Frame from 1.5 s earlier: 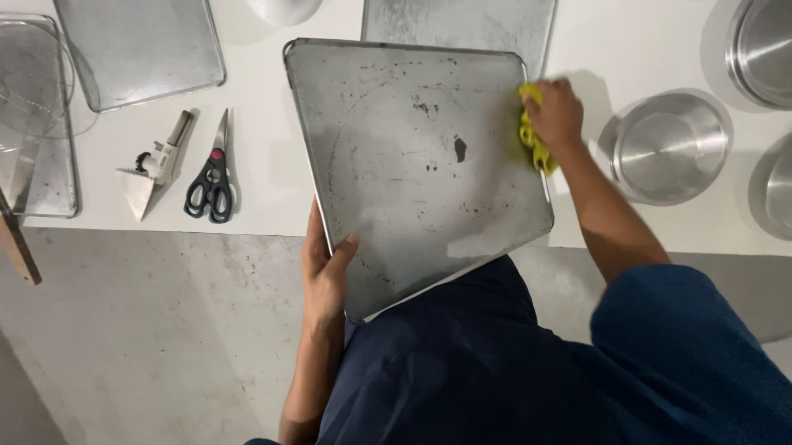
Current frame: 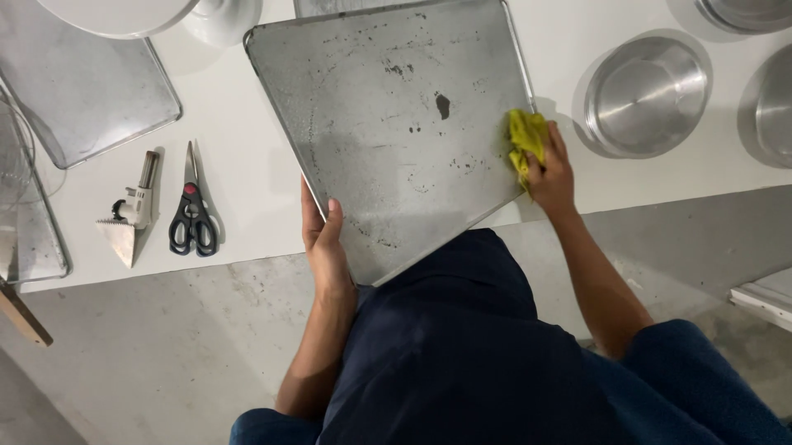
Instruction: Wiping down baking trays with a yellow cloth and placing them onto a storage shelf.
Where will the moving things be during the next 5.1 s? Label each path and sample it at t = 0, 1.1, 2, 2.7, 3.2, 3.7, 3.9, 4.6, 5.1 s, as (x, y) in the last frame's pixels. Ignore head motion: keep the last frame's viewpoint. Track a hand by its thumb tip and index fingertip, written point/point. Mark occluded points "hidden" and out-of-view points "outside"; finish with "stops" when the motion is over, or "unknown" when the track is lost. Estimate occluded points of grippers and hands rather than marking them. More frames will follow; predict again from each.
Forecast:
stained metal baking tray: (396, 130) (411, 107) (410, 122) (391, 106) (422, 157) (353, 120) (354, 120) (373, 128) (377, 126)
yellow cloth: (526, 142) (467, 97) (357, 82) (578, 1) (606, 60) (462, 99) (456, 101) (478, 123) (482, 126)
left hand: (338, 199)/(307, 170) (339, 176)/(319, 148) (348, 195)/(318, 159) (302, 212)/(274, 149) (332, 179)/(367, 175) (270, 212)/(309, 173) (290, 207)/(317, 176) (301, 203)/(326, 172) (306, 195)/(302, 171)
right hand: (526, 157)/(528, 132) (467, 125)/(479, 91) (377, 104)/(385, 65) outside (643, 45)/(608, 17) (468, 110)/(475, 72) (456, 122)/(464, 84) (482, 140)/(481, 107) (481, 142)/(494, 108)

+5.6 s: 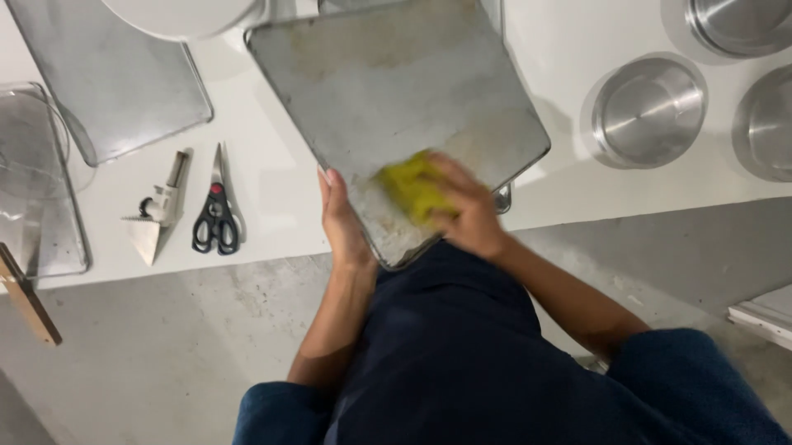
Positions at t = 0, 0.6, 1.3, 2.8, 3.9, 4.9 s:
stained metal baking tray: (398, 117) (370, 137) (383, 142) (410, 137) (400, 130) (406, 137)
yellow cloth: (415, 188) (387, 134) (495, 81) (473, 91) (456, 42) (488, 59)
left hand: (326, 174)/(332, 150) (292, 185)/(319, 163) (308, 187)/(283, 148) (339, 194)/(311, 134) (309, 160)/(295, 132) (318, 163)/(304, 137)
right hand: (431, 209)/(423, 176) (396, 163)/(398, 124) (496, 99)/(506, 80) (483, 109)/(493, 85) (438, 49)/(448, 28) (486, 48)/(500, 42)

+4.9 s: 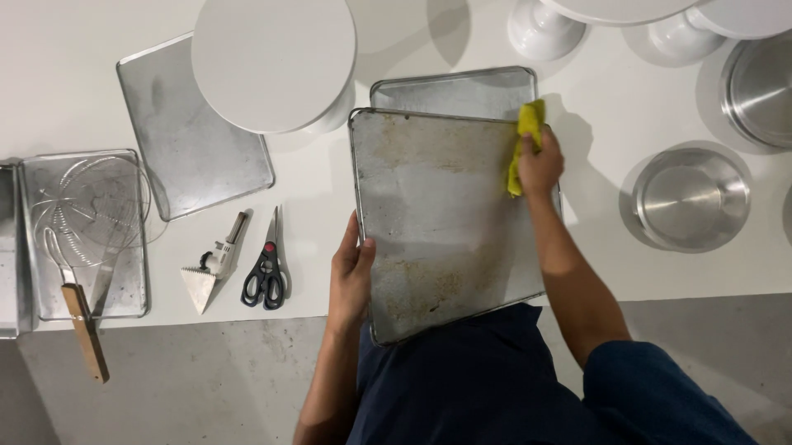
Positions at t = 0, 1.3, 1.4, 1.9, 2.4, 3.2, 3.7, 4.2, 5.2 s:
stained metal baking tray: (450, 220) (462, 229) (469, 225) (454, 220) (454, 227) (466, 240) (550, 256) (498, 263) (452, 298)
yellow cloth: (526, 142) (537, 145) (562, 157) (428, 177) (496, 192) (590, 138) (403, 234) (489, 216) (557, 225)
left hand: (369, 242)/(357, 216) (385, 247)/(371, 218) (386, 247)/(373, 217) (371, 241)/(358, 215) (381, 254)/(362, 221) (379, 206)/(374, 184) (407, 233)/(410, 224) (365, 239)/(374, 238) (456, 283)/(420, 289)
right hand: (525, 134)/(538, 128) (541, 136)/(553, 129) (564, 146)/(572, 145) (429, 202)/(438, 184) (494, 197)/(505, 179) (649, 123)/(612, 98) (391, 261)/(388, 228) (490, 241)/(499, 206) (564, 246)/(585, 216)

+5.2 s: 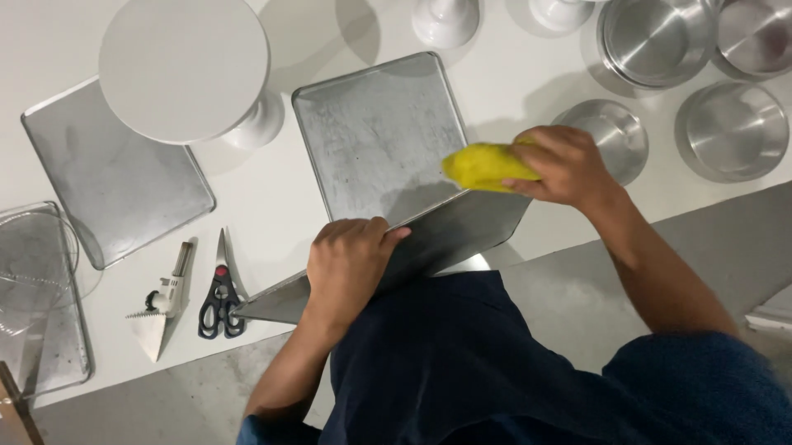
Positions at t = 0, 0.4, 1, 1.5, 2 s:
stained metal baking tray: (408, 253) (401, 250) (484, 154) (464, 156) (487, 127)
yellow cloth: (489, 167) (526, 161) (381, 124) (523, 13) (382, 151)
left hand: (407, 233)/(375, 247) (390, 229)/(363, 246) (369, 204)/(349, 184) (349, 168)/(342, 169) (345, 172)/(346, 172)
right hand: (499, 183)/(511, 153) (560, 152)/(543, 144) (400, 130)/(453, 85) outside (339, 203)/(345, 133)

